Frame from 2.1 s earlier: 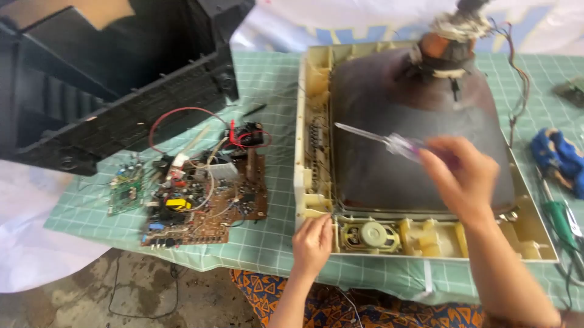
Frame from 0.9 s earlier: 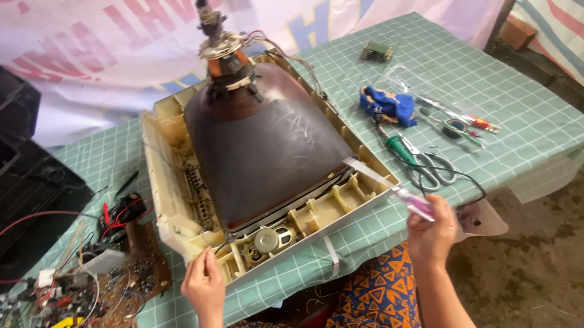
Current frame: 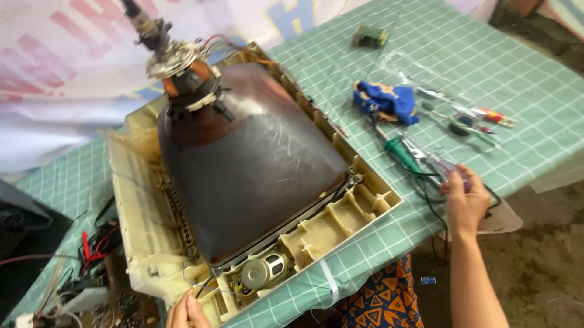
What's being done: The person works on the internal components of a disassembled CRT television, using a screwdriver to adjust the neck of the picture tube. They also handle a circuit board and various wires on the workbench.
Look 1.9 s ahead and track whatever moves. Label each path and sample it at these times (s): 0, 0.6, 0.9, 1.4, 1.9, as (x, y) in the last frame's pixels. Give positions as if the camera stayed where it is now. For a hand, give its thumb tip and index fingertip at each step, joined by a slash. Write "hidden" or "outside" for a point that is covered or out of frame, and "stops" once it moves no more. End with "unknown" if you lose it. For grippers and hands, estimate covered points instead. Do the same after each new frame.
screwdriver with clear purple handle: (437, 164) (417, 161) (397, 160) (397, 160) hidden
right hand: (455, 173)/(455, 165) (430, 174)/(432, 164) (361, 227)/(363, 218) (323, 239)/(324, 237) (333, 241)/(335, 239)

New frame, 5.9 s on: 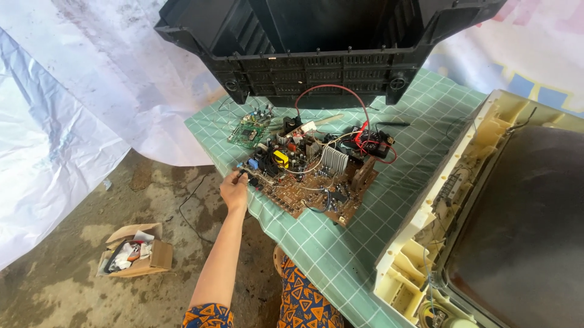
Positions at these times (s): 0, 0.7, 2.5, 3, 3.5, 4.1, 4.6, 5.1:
left hand: (243, 174)/(236, 174) (243, 179)/(228, 173) outside outside outside (499, 235)/(513, 199) (497, 245)/(511, 211) (498, 237)/(504, 211)

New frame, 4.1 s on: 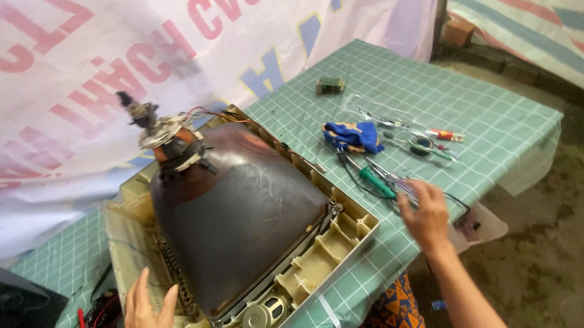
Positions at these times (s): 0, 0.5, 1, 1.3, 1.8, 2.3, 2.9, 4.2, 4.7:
screwdriver with clear purple handle: (398, 184) (398, 188) (277, 186) (182, 191) (174, 180) (180, 179) (141, 187) (141, 159) (134, 183)
left hand: (174, 287)/(147, 270) (188, 286)/(165, 266) (183, 281)/(170, 265) (176, 288)/(166, 272) (174, 292)/(166, 274) (178, 289)/(169, 273) stops
right hand: (401, 195)/(405, 182) (413, 190)/(417, 174) (330, 187)/(326, 162) (244, 184)/(241, 159) (231, 174)/(230, 150) (227, 180)/(236, 151) (204, 185)/(199, 158) (201, 143)/(207, 121) (187, 151)/(226, 167)

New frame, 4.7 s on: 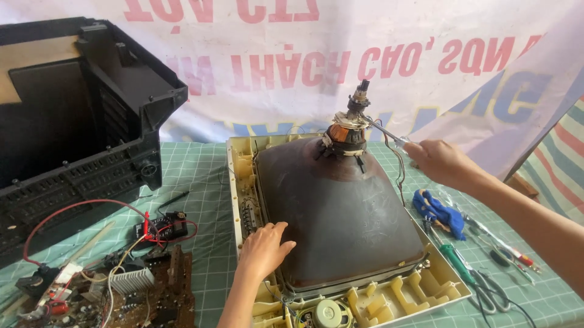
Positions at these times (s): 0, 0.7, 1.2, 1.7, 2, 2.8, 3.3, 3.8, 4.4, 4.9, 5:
right hand: (406, 143)/(424, 169) (407, 141)/(410, 162) (402, 154)/(420, 146) (412, 166)/(423, 143) (407, 148)/(429, 138) (402, 145)/(415, 167) (410, 151)/(424, 141) (395, 146)/(403, 157) (402, 143)/(417, 164) (398, 159)/(410, 161) (402, 156)/(415, 162)

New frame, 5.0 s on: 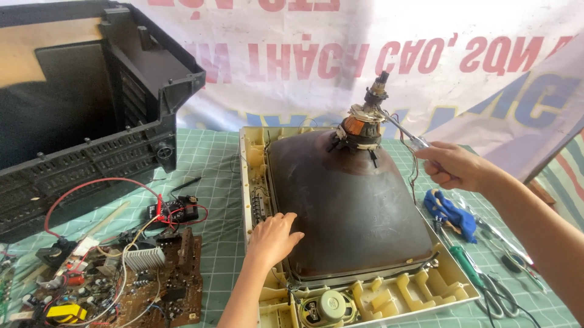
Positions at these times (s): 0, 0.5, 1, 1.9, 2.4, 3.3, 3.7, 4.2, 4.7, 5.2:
screwdriver with clear purple handle: (417, 143) (419, 141) (417, 142) (414, 139) (417, 140) (410, 133) (416, 140) (416, 139) (408, 140) (407, 143)
left hand: (300, 234)/(293, 217) (301, 236)/(294, 217) (301, 233)/(293, 214) (302, 233)/(293, 215) (347, 211)/(342, 194) (417, 142)/(424, 132) (416, 138)/(426, 133) (413, 139)/(424, 128) (412, 141)/(419, 137) (408, 143)/(417, 138)
right hand: (417, 153)/(431, 160) (417, 155)/(433, 138) (423, 137)/(417, 154) (420, 144)/(427, 164) (422, 135)/(421, 150) (435, 152)/(439, 157) (421, 162)/(431, 156) (423, 161)/(433, 165) (428, 170)/(427, 152) (414, 166)/(421, 167)

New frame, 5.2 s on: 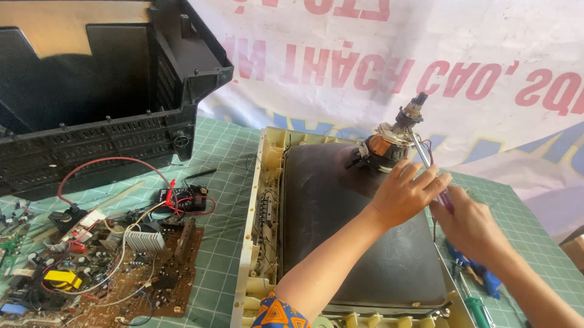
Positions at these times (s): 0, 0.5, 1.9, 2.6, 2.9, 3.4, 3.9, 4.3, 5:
screwdriver with clear purple handle: (433, 178) (437, 175) (440, 188) (431, 186) (434, 187) (421, 185) (430, 186) (424, 183) (440, 174)
left hand: (434, 178)/(445, 174) (437, 172)/(442, 166) (458, 184)/(452, 177) (443, 182)/(443, 167) (431, 189)/(438, 177) (431, 188)/(432, 172) (427, 177)/(437, 174) (429, 177)/(437, 166) (407, 198)/(426, 162)
right hand: (437, 204)/(445, 207) (442, 207)/(446, 174) (436, 196)/(455, 189) (437, 196)/(441, 185) (446, 200)/(456, 191) (417, 197)/(426, 187) (436, 194)/(436, 182) (430, 194)/(433, 181) (433, 193)/(449, 183)

